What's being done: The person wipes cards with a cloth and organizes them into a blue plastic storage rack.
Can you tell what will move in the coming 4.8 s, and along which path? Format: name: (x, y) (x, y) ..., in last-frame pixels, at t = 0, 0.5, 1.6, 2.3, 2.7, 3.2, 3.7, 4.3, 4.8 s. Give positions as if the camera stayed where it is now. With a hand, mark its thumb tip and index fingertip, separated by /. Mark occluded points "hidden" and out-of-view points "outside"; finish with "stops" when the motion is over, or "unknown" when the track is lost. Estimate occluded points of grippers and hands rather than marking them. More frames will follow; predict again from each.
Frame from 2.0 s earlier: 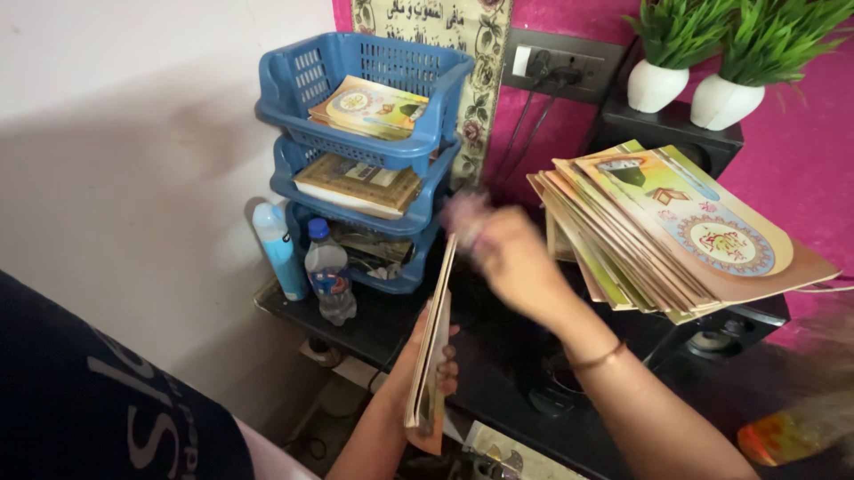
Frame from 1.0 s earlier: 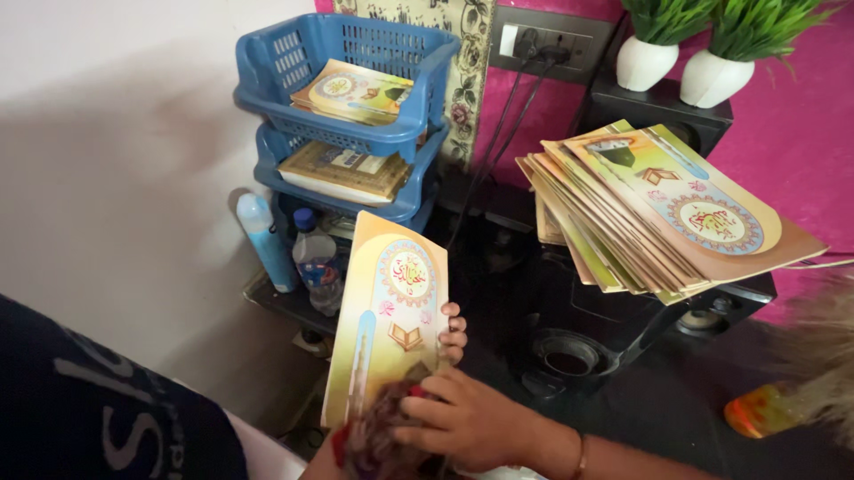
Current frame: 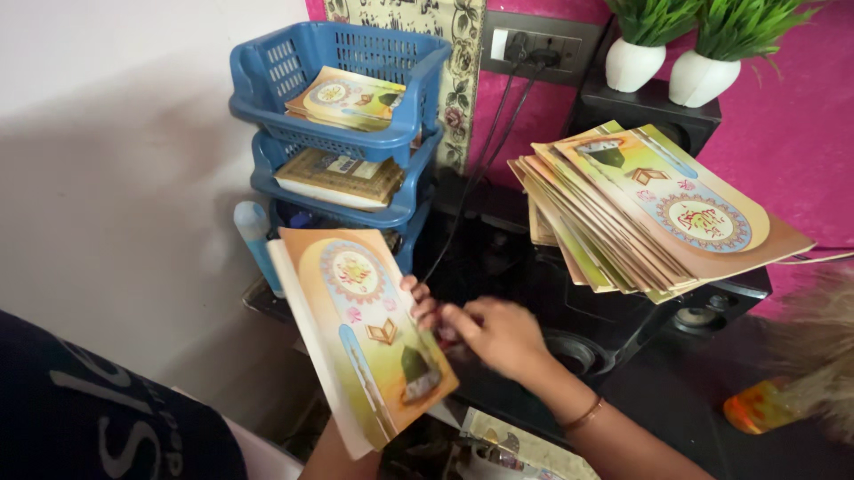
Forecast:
multicolored patterned cloth: (444, 333) (490, 362) (432, 50) (408, 113) (397, 134) (416, 28) (759, 123) (807, 221) (797, 216)
orange and green booklet: (366, 331) (378, 298) (315, 14) (342, 101) (350, 113) (358, 95) stops
orange and green booklet: (673, 199) (673, 199) (673, 199) (673, 199) (673, 199) (673, 199) (673, 199) (663, 184) (655, 194)
left hand: (370, 288)/(404, 290) (341, 268)/(396, 242) (290, 20)/outside (343, 106)/(344, 95) (337, 92)/(339, 94) (351, 37)/(339, 42) (598, 119)/(587, 103) (607, 143)/(574, 129) (587, 132)/(552, 122)
right hand: (457, 319)/(461, 329) (471, 324)/(469, 312) (408, 16)/(410, 31) (373, 115)/(396, 112) (373, 144)/(392, 137) (391, 25)/(398, 18) (752, 121)/(735, 113) (836, 248)/(774, 207) (842, 231)/(783, 212)

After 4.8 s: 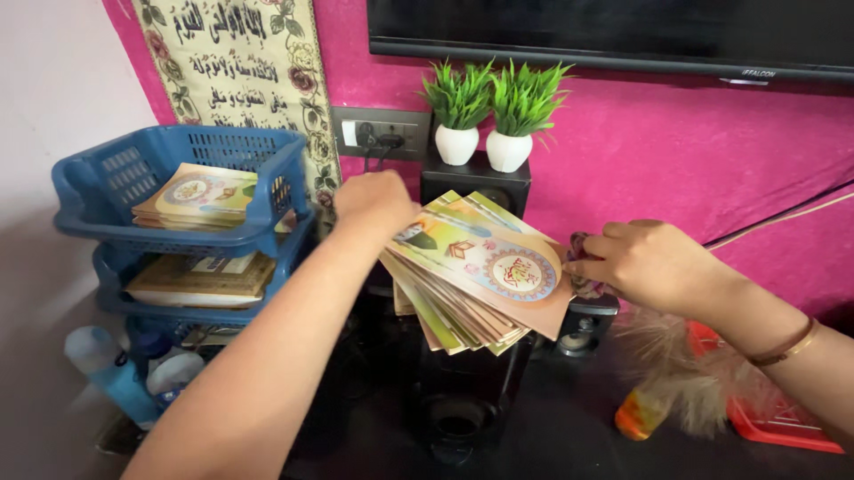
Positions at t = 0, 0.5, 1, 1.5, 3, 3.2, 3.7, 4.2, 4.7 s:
multicolored patterned cloth: (580, 267) (564, 256) (526, 269) (244, 444) (271, 396) (316, 344) (319, 446) (292, 398) (258, 338)
orange and green booklet: (483, 260) (466, 266) (336, 322) (296, 391) (247, 375) (255, 373) (258, 364) (285, 353) (327, 404)
left hand: (422, 212)/(392, 205) (401, 242)/(407, 241) (258, 366)/(266, 327) (222, 442)/(246, 408) (174, 457)/(196, 420) (181, 449)/(204, 408) (188, 447)/(216, 409) (315, 407)/(296, 370) (302, 418)/(307, 386)
right hand: (609, 275)/(571, 264) (583, 271)/(555, 250) (522, 280)/(526, 248) outside/(236, 453) (298, 432)/(279, 418) (331, 395)/(306, 372) (331, 409)/(327, 402) (309, 427)/(321, 388) (275, 363)/(275, 339)

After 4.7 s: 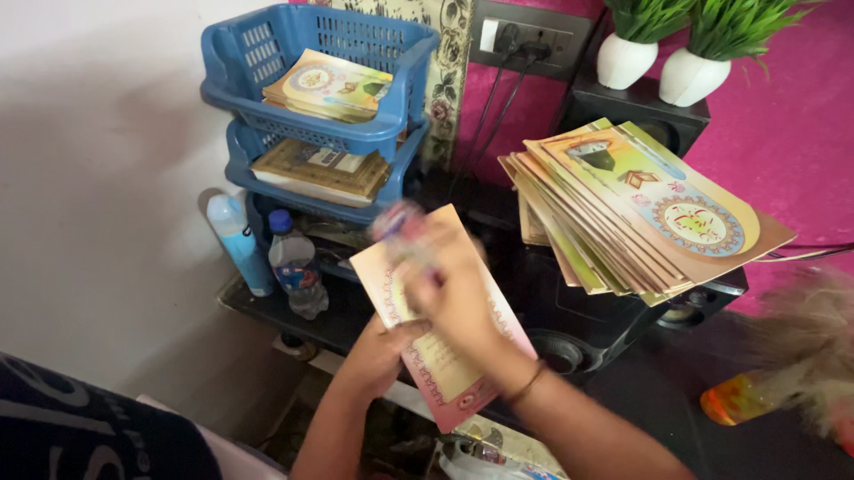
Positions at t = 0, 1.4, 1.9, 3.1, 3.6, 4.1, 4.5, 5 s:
multicolored patterned cloth: (404, 237) (486, 395) (515, 359) (377, 270) (394, 267) (425, 243) (424, 349) (415, 400)
orange and green booklet: (440, 317) (397, 279) (402, 306) (430, 338) (409, 339) (420, 332) (402, 277) (400, 279)
left hand: (416, 324)/(420, 297) (371, 291)/(378, 265) (374, 291)/(414, 284) (408, 326)/(420, 306) (400, 325)/(412, 312) (407, 311)/(419, 296) (357, 270)/(392, 257) (349, 272)/(384, 255)
right hand: (417, 265)/(420, 241) (499, 332)/(476, 325) (435, 379)/(420, 336) (411, 296)/(381, 265) (437, 284)/(402, 264) (440, 266)/(418, 234) (437, 367)/(407, 358) (434, 422)/(409, 403)

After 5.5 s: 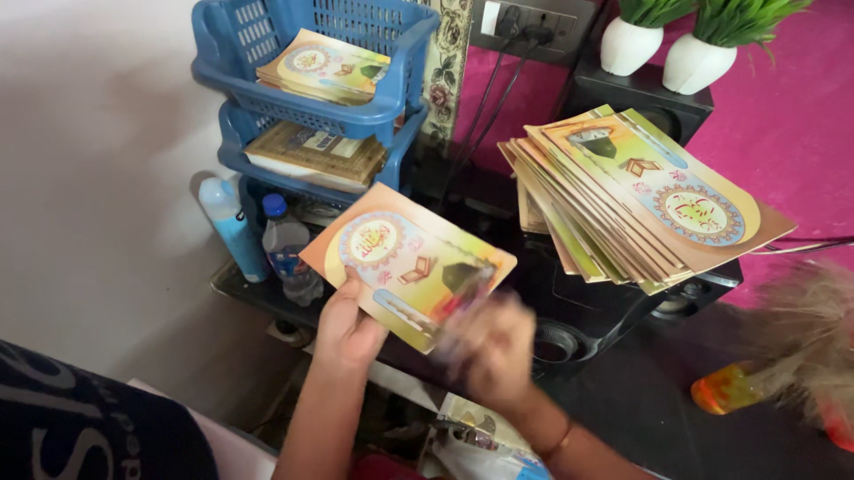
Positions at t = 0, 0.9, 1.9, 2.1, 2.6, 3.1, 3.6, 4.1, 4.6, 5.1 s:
multicolored patterned cloth: (458, 324) (420, 335) (413, 381) (468, 264) (483, 300) (434, 404) (430, 418) (448, 387) (406, 264) (381, 269)
orange and green booklet: (404, 264) (393, 257) (403, 288) (417, 315) (393, 267) (376, 243) (419, 263) (408, 300) (412, 305) (405, 300)
left hand: (353, 264)/(371, 244) (359, 247)/(380, 226) (382, 284)/(409, 285) (389, 291)/(413, 285) (371, 268)/(384, 254) (352, 264)/(354, 236) (394, 270)/(399, 239) (389, 294)/(390, 269) (393, 309)/(392, 270) (387, 310)/(390, 274)
right hand: (482, 329)/(469, 327) (422, 355)/(432, 334) (428, 375)/(419, 355) (477, 253)/(471, 237) (480, 298)/(475, 281) (441, 401)/(431, 391) (432, 381)/(434, 332) (431, 378)/(411, 315) (399, 323)/(387, 287) (410, 326)/(380, 285)

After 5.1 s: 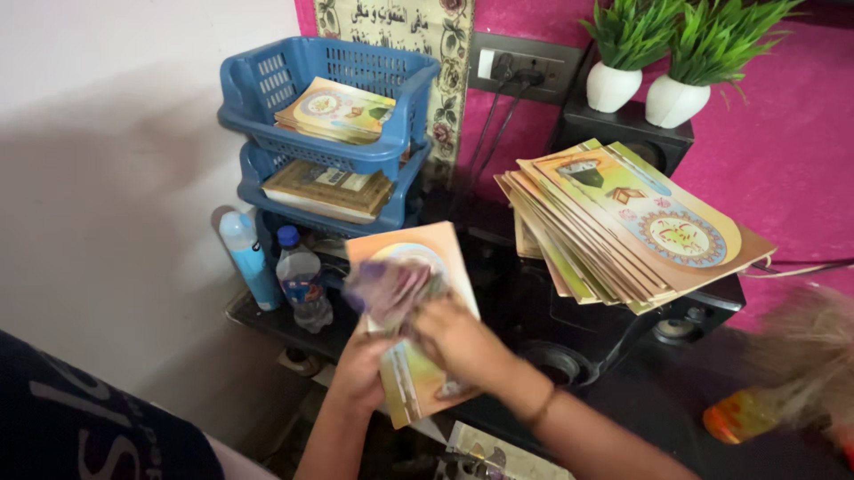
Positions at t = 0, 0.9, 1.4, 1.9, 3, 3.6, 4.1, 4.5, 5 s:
multicolored patterned cloth: (394, 289) (448, 352) (483, 85) (402, 120) (408, 89) (387, 80) (430, 92) (372, 141) (248, 102)
orange and green booklet: (416, 320) (345, 244) (301, 89) (338, 97) (351, 106) (348, 105) (358, 109) (357, 110) (346, 108)
left hand: (399, 329)/(402, 295) (319, 262)/(308, 233) (279, 100)/(273, 82) (336, 108)/(333, 96) (334, 95)/(341, 93) (336, 97)/(339, 95) (337, 102)/(346, 97) (317, 92)/(331, 90) (176, 71)/(161, 71)
right hand: (420, 344)/(393, 305) (485, 360)/(463, 338) (467, 66)/(481, 51) (374, 97)/(382, 89) (418, 102)/(419, 105) (382, 61)/(380, 61) (435, 87)/(444, 82) (389, 137)/(377, 131) (232, 138)/(216, 134)

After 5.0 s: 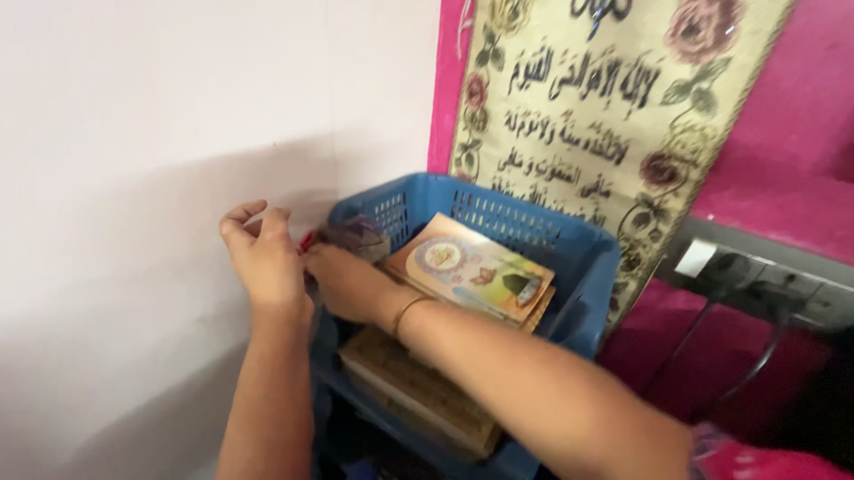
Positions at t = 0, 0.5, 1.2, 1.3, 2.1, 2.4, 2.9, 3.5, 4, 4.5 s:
multicolored patterned cloth: (350, 240) (414, 285) (501, 346) (503, 344) (451, 321) (583, 426) outside outside outside outside
left hand: (278, 211)/(260, 206) (333, 269)/(331, 263) (328, 269)/(326, 265) (328, 269)/(326, 262) (345, 272)/(313, 259) (411, 264)/(378, 237) (852, 472)/(802, 437) outside/(790, 449) outside outside
right hand: (321, 283)/(303, 275) (359, 277)/(363, 288) (509, 359)/(486, 372) (504, 357)/(480, 376) (486, 340)/(472, 329) (586, 415)/(572, 395) outside outside outside outside

